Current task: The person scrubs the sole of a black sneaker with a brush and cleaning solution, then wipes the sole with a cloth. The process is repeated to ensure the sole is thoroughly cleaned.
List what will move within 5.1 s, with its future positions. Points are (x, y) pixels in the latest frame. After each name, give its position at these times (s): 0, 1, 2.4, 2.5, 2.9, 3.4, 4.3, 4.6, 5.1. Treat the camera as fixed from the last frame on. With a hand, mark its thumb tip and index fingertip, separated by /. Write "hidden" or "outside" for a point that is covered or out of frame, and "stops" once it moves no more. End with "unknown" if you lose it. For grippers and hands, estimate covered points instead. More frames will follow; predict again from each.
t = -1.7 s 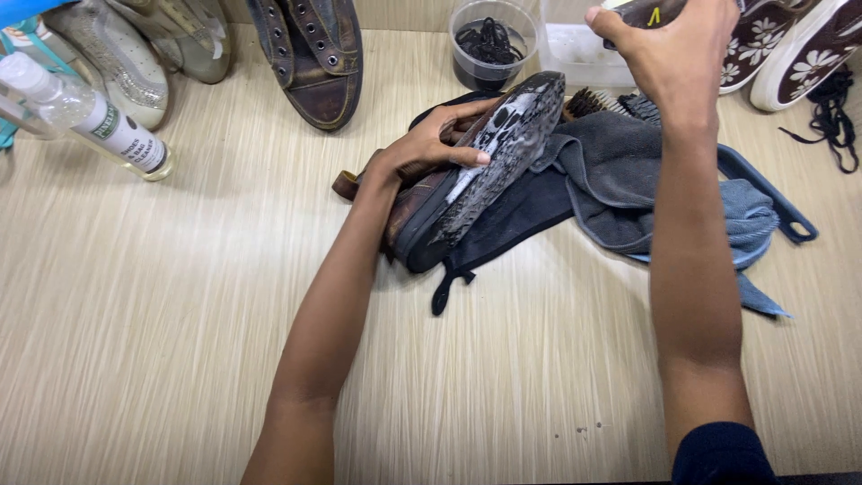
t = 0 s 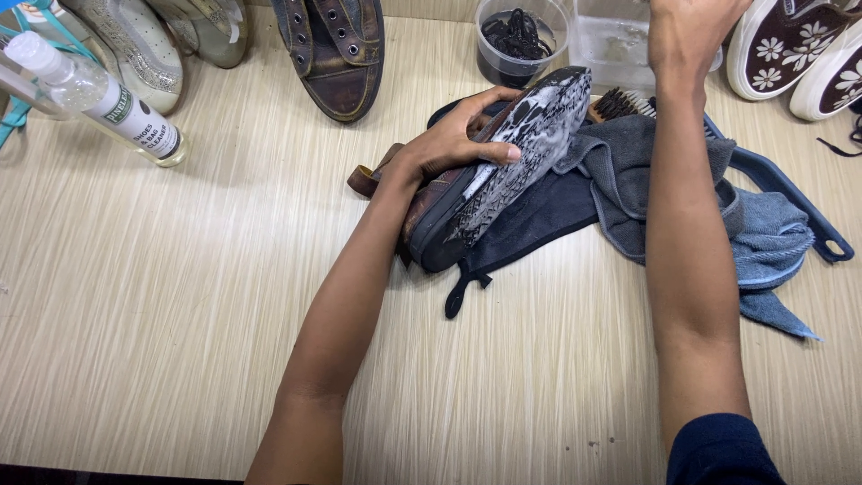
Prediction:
brown leather sneaker with black sole: (496, 170) (502, 152) (496, 156) (498, 160) (509, 154) (490, 159) (488, 151) (497, 157) (504, 156)
wooden scrub brush with pale bristles: hidden (465, 229) (495, 200) (471, 233) (461, 261) (520, 175) (489, 180) (500, 201) (487, 234)
left hand: (518, 155)/(529, 102) (512, 88)/(527, 87) (525, 122)/(528, 123) (525, 132)/(537, 122) (513, 127)/(507, 131) (510, 114)/(514, 123) (517, 105)/(534, 103) (513, 113)/(513, 123) (513, 110)/(517, 120)

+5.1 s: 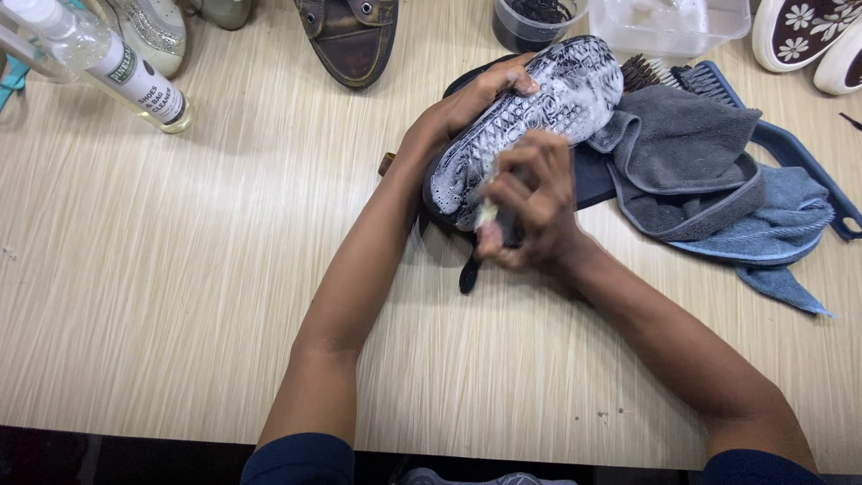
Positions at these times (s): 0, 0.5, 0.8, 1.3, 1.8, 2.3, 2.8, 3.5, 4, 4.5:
brown leather sneaker with black sole: (520, 132) (528, 139) (529, 142) (511, 139) (520, 149) (522, 137) (520, 143) (519, 143) (516, 128) (536, 139)
wooden scrub brush with pale bristles: (504, 209) (459, 254) (461, 243) (520, 172) (607, 110) (535, 170) (530, 182) (672, 84) (709, 75) (709, 75)
gray microfiber cloth: (684, 162) (684, 162) (684, 162) (684, 162) (684, 162) (684, 162) (684, 162) (684, 162) (708, 168) (803, 160)
left hand: (531, 83)/(534, 94) (542, 89)/(560, 92) (539, 87)/(551, 95) (537, 81)/(548, 91) (545, 76)/(561, 74) (547, 78)/(571, 88) (541, 77)/(566, 86) (532, 97)/(558, 84) (505, 81)/(552, 51) (530, 96)/(587, 55)
right hand: (488, 227)/(495, 199) (454, 268)/(455, 234) (458, 249)/(460, 221) (502, 182)/(516, 160) (539, 146)/(554, 127) (497, 193)/(518, 171) (507, 174)/(524, 151) (651, 97)/(648, 83) (691, 138)/(731, 88) (739, 219)/(764, 179)

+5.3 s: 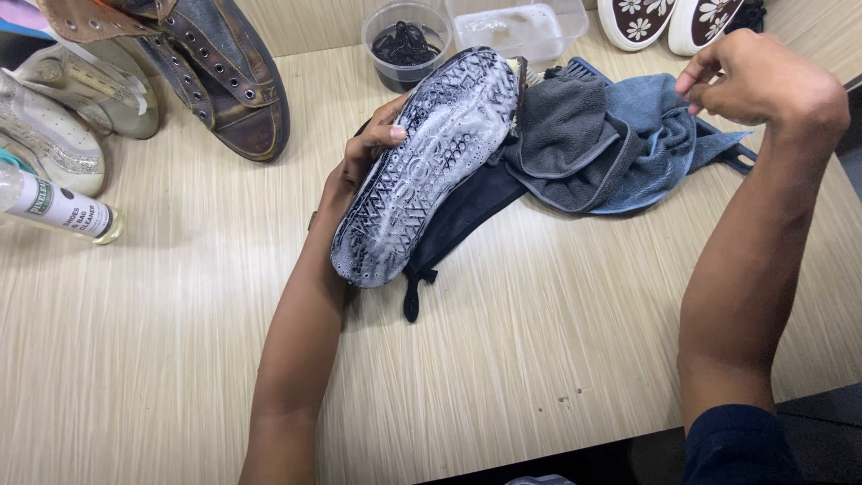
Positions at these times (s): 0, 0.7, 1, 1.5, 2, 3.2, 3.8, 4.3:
brown leather sneaker with black sole: (423, 164) (407, 173) (413, 184) (427, 175) (422, 189) (442, 200) (451, 190) (461, 198)
light blue microfiber cloth: (657, 135) (481, 82) (465, 97) (484, 161) (481, 141) (539, 160) (461, 235) (458, 264)
left hand: (401, 136)/(446, 81) (392, 134)/(426, 105) (406, 145)/(462, 112) (419, 138)/(459, 117) (424, 142)/(450, 142) (451, 152)/(463, 166) (454, 134)/(478, 153) (474, 188)/(504, 153)
right hand: (699, 92)/(680, 100) (511, 54)/outside (479, 95)/(482, 48) (435, 179)/(463, 175) (471, 93)/(492, 120) (523, 108)/(522, 78) (413, 263)/(396, 230) (386, 335)/(353, 336)

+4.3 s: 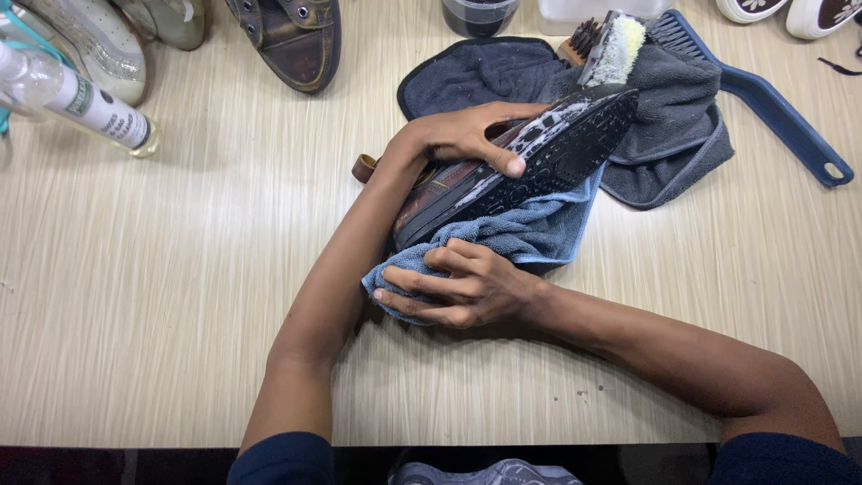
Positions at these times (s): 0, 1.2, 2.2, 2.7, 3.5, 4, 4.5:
brown leather sneaker with black sole: (509, 168) (487, 189) (486, 156) (472, 114) (486, 120) (490, 147) (496, 146)
light blue microfiber cloth: (498, 240) (575, 171) (647, 117) (513, 201) (497, 207) (488, 233) (523, 228)
left hand: (527, 158)/(566, 124) (524, 94)/(488, 124) (478, 130)/(455, 119) (448, 79)/(479, 75) (469, 85)/(476, 87) (481, 112)/(470, 124) (485, 120)/(467, 131)
right hand: (409, 302)/(374, 296) (542, 122)/(544, 103) (642, 36)/(650, 39) (478, 186)/(488, 183) (429, 239)/(414, 225) (375, 270)/(357, 263) (457, 264)/(449, 261)

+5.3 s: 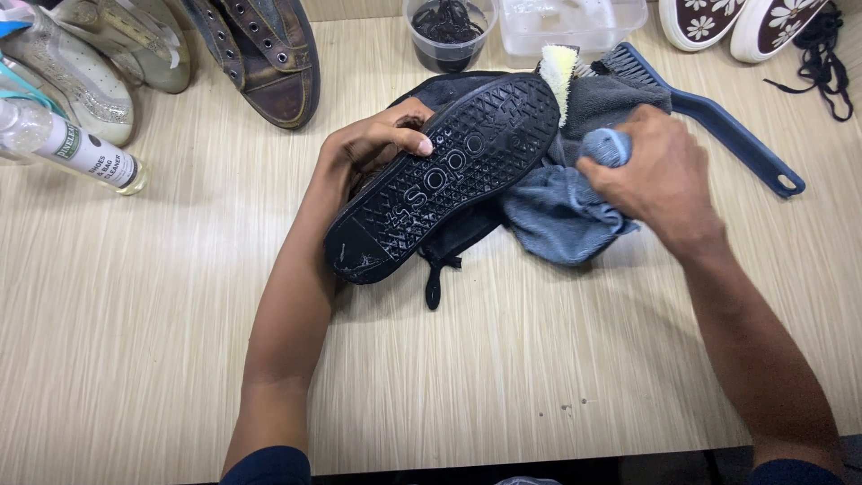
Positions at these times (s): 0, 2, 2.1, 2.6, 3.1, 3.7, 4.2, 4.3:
wooden scrub brush with pale bristles: (558, 78) outside outside outside outside (420, 134) (413, 188) (426, 143)
light blue microfiber cloth: (568, 205) (550, 200) stops
left hand: (431, 147)/(430, 145) (445, 139)/(418, 141) (437, 137)/(414, 139) (442, 134)/(415, 139) (445, 128)/(420, 138) (451, 113)/(423, 130) (449, 91)/(473, 127) (448, 90)/(480, 128)
right hand: (574, 164)/(610, 157) outside (546, 5)/outside (553, 12)/outside (513, 0)/(531, 4) (462, 147)/(480, 122) (449, 203)/(462, 166) (464, 174)/(477, 142)

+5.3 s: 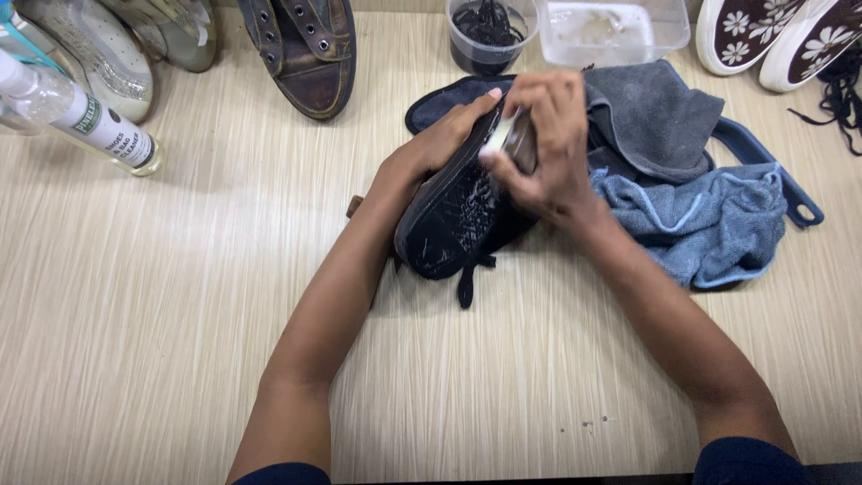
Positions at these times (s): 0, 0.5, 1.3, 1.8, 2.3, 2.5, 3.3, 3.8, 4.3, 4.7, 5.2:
wooden scrub brush with pale bristles: (512, 137) (585, 104) (580, 116) (561, 139) (582, 120) (568, 128) (542, 154) (561, 116) (577, 113) (599, 89) (568, 136)
left hand: (504, 109)/(524, 131) (513, 115)/(489, 152) (497, 139)/(475, 142) (500, 142)/(485, 147) (478, 120)/(482, 131) (482, 125)/(488, 144) (480, 122)/(488, 133) (485, 121)/(494, 132) (509, 147)/(478, 151) (509, 138)/(480, 146) (494, 124)/(503, 136)
right hand: (484, 165)/(506, 124) (560, 128)/(578, 101) (573, 113)/(591, 97) (563, 152)/(574, 125) (571, 136)/(582, 118) (559, 149)/(576, 126) (540, 175)/(545, 151) (567, 131)/(572, 117) (580, 113)/(598, 99) (571, 98)/(607, 81) (571, 137)/(585, 102)

